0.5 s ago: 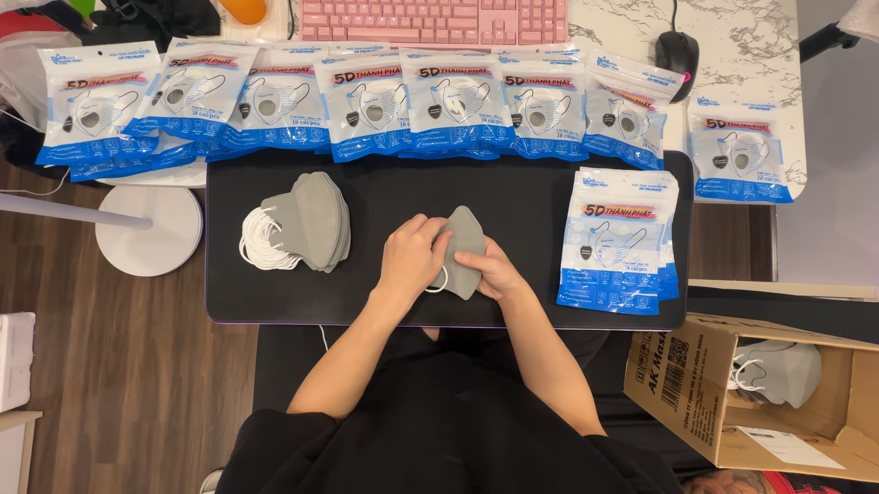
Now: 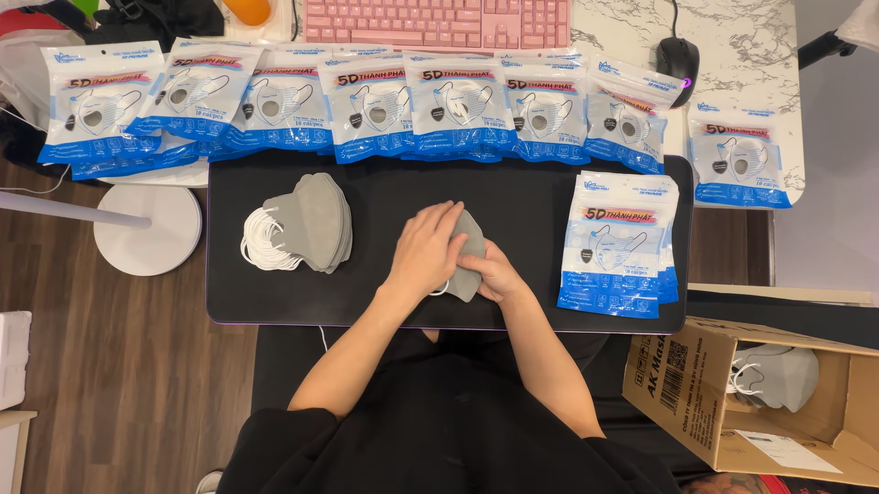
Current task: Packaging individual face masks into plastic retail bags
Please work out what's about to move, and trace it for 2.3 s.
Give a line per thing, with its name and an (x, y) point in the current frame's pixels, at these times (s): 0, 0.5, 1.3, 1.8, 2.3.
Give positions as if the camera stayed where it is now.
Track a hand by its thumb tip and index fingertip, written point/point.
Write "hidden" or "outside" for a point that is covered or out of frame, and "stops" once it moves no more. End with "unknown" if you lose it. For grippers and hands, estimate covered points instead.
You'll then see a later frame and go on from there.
single gray face mask: (305, 222) (305, 222) (305, 222) (310, 224) (314, 243)
left hand: (462, 234)/(462, 205) (387, 210)/(383, 189) (309, 213)/(300, 187) (309, 209)/(302, 215) (296, 230)/(288, 242)

